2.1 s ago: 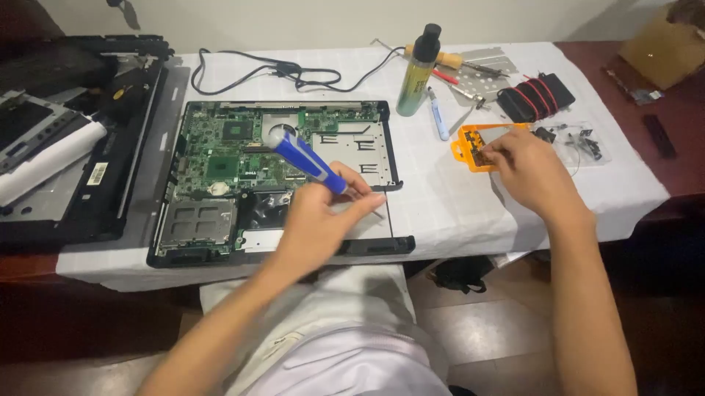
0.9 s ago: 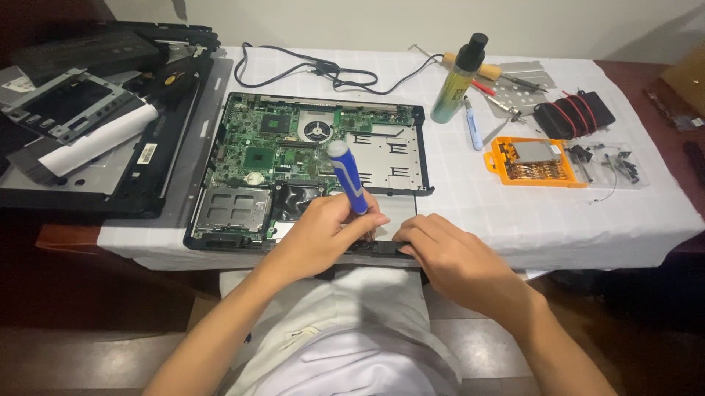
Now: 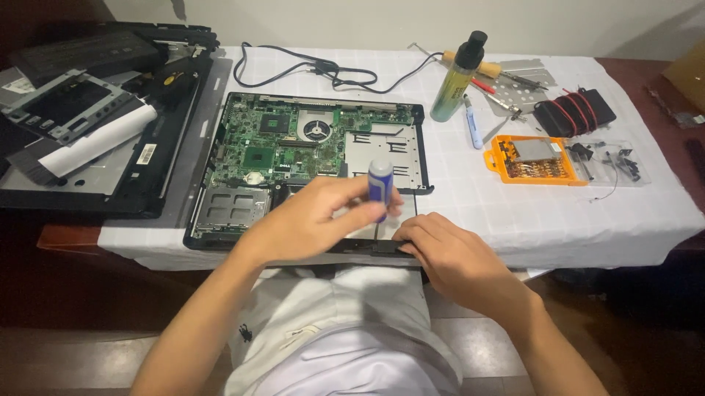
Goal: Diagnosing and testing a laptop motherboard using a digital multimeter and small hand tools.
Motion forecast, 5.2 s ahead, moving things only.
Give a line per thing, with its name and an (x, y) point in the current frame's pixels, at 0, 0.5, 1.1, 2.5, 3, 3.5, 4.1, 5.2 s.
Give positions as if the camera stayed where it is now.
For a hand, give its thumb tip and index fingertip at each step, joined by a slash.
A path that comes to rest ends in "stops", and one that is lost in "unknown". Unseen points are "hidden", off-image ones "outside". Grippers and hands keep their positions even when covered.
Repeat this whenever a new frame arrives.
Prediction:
blue and grey screwdriver: (379, 198) (387, 205) (386, 213) (366, 198) (370, 188) (327, 152) (303, 165) (288, 180)
small black speaker module with wire: (386, 247) (386, 247) (386, 247) (386, 247) (387, 249) (380, 217) (385, 221) (393, 235)
left hand: (382, 207)/(400, 194) (385, 187)/(418, 169) (388, 202)/(434, 183) (407, 219)/(368, 181) (386, 203)/(403, 172) (336, 149)/(338, 120) (306, 156)/(295, 136) (294, 177)/(283, 156)
right hand: (401, 246)/(401, 240) (407, 248)/(399, 242) (403, 250)/(394, 240) (404, 251)/(398, 243) (406, 248)/(397, 241) (391, 208)/(382, 211) (390, 209)/(370, 200) (388, 202)/(384, 198)

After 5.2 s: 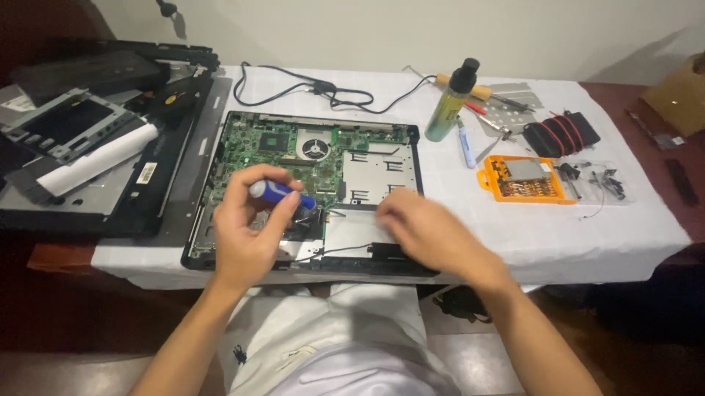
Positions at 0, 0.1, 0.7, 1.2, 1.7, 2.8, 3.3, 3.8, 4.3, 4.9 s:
blue and grey screwdriver: (289, 198) (288, 200) (251, 201) (252, 202) (256, 203) (260, 202) (256, 204) (208, 206) (190, 194) (180, 192)
left hand: (295, 195)/(284, 174) (294, 199)/(283, 179) (253, 190)/(221, 162) (253, 193)/(223, 166) (257, 193)/(228, 165) (262, 195)/(237, 166) (258, 194)/(233, 165) (195, 192)/(187, 149) (175, 194)/(153, 143) (157, 187)/(146, 138)
right hand: (385, 219)/(381, 215) (436, 194)/(431, 186) (503, 178)/(493, 179) (496, 183)/(490, 184) (491, 182)/(489, 190) (489, 182)/(490, 192) (509, 169)/(512, 171) (393, 195)/(380, 184) (242, 231)/(229, 224) (254, 227)/(243, 233)

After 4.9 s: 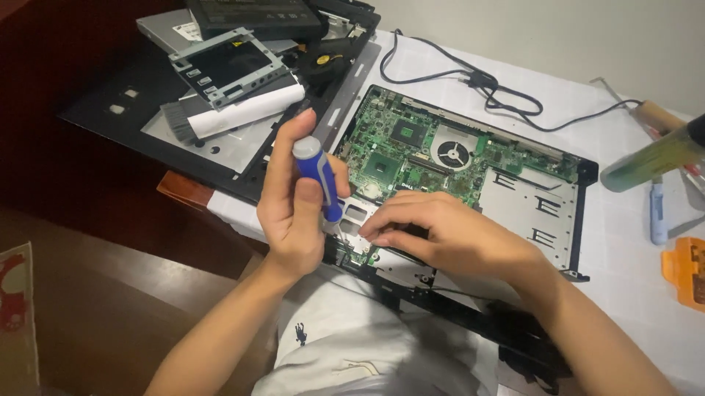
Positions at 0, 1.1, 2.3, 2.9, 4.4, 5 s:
blue and grey screwdriver: (323, 187) (362, 219) (328, 211) (344, 220) (357, 228) (364, 228)
left hand: (304, 176)/(306, 113) (373, 253)/(385, 179) (372, 254)/(328, 211) (383, 263)/(390, 191) (354, 264)/(383, 223) (361, 263)/(374, 199)
right hand: (375, 240)/(360, 240) (353, 237)/(346, 227) (328, 259)/(345, 214) (355, 246)/(347, 227) (354, 247)/(342, 254) (339, 253)/(342, 254)

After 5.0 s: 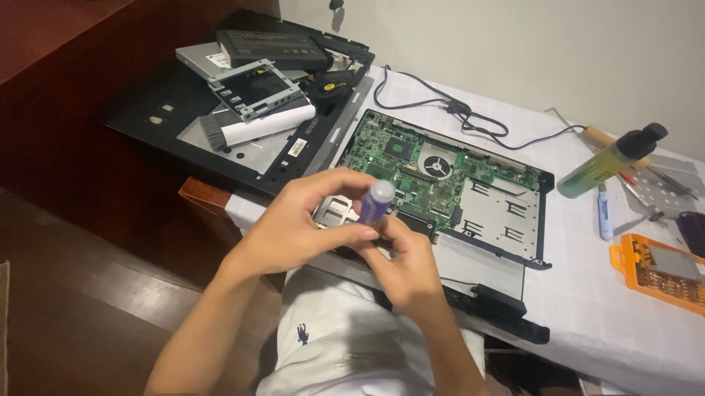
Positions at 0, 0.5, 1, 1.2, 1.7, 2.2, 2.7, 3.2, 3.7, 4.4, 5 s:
blue and grey screwdriver: (374, 207) (359, 201) (360, 201) (351, 199) (345, 203) (326, 196) (322, 194) (320, 201) (319, 204) (294, 204) (274, 203)
small black speaker module with wire: (500, 299) (500, 299) (500, 299) (500, 299) (500, 299) (500, 299) (500, 299) (500, 299) (497, 295) (466, 208) (463, 206)
left hand: (372, 235)/(381, 184) (374, 238)/(371, 200) (374, 236)/(364, 193) (374, 232)/(352, 191) (368, 231)/(345, 193) (356, 223)/(328, 187) (338, 207)/(326, 182) (337, 214)/(322, 189) (333, 217)/(324, 189) (317, 219)/(302, 190) (299, 218)/(282, 189)
right hand: (350, 235)/(351, 237) (346, 245)/(358, 246) (365, 254)/(358, 250) (364, 251)/(360, 249) (360, 252)/(362, 251) (371, 243)/(374, 247) (665, 255)/(651, 256) (663, 268)/(646, 257) (482, 300)/(477, 283) (468, 216)/(459, 201) (455, 210)/(449, 201)

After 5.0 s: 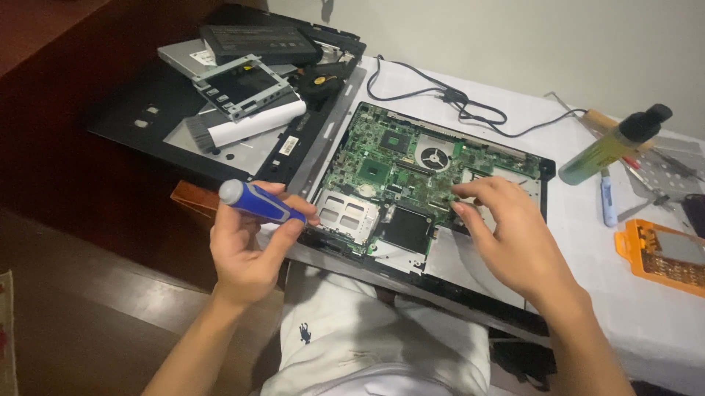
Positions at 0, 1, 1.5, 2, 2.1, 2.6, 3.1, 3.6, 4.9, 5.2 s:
blue and grey screwdriver: (270, 207) (278, 198) (290, 197) (246, 197) (232, 192) (263, 184) (303, 184) (302, 194) (292, 185) (294, 203)
small black speaker module with wire: (467, 201) (481, 211) stops
left hand: (297, 221)/(278, 192) (307, 205)/(284, 183) (316, 208)/(298, 186) (278, 210)/(259, 184) (266, 209)/(245, 180) (288, 204)/(273, 173) (327, 220)/(296, 183) (329, 216)/(300, 180) (299, 210)/(312, 174) (308, 230)/(315, 168)
right hand: (458, 205)/(452, 195) (340, 184)/(341, 183) (339, 181)/(341, 184) (348, 175)/(344, 165) (342, 200)/(338, 192) (330, 246)/(333, 239) (293, 219)/(304, 214) (306, 225)/(328, 232) (311, 222)/(299, 235) (306, 229)/(303, 223)

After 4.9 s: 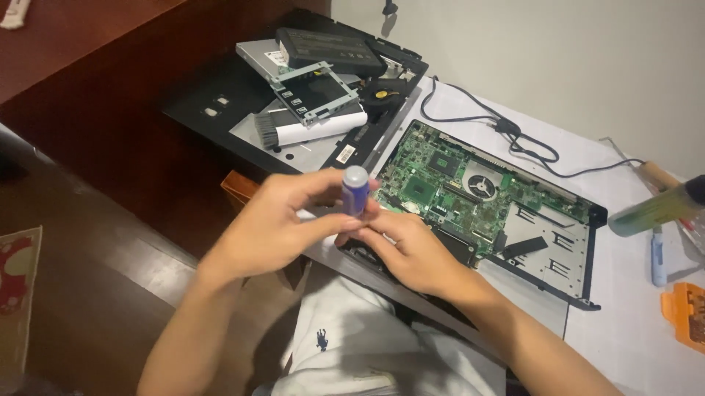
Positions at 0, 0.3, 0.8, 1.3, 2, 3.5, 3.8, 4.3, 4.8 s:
blue and grey screwdriver: (355, 195) (355, 212) (347, 193) (359, 197) (380, 196) (395, 177) (386, 184) (399, 172) (560, 174)
left hand: (358, 220)/(375, 187) (366, 242)/(380, 181) (372, 234)/(368, 177) (363, 234)/(365, 177) (336, 247)/(339, 244) (340, 245)/(336, 242) (339, 247)/(336, 243) (348, 239)/(344, 238) (465, 244)/(459, 239)
right hand: (359, 232)/(342, 242) (351, 238)/(347, 231) (352, 229)/(357, 236) (350, 235)/(344, 230) (347, 234)/(354, 223) (369, 220)/(367, 196) (364, 233)/(364, 210) (368, 229)/(370, 202) (493, 224)/(511, 197)

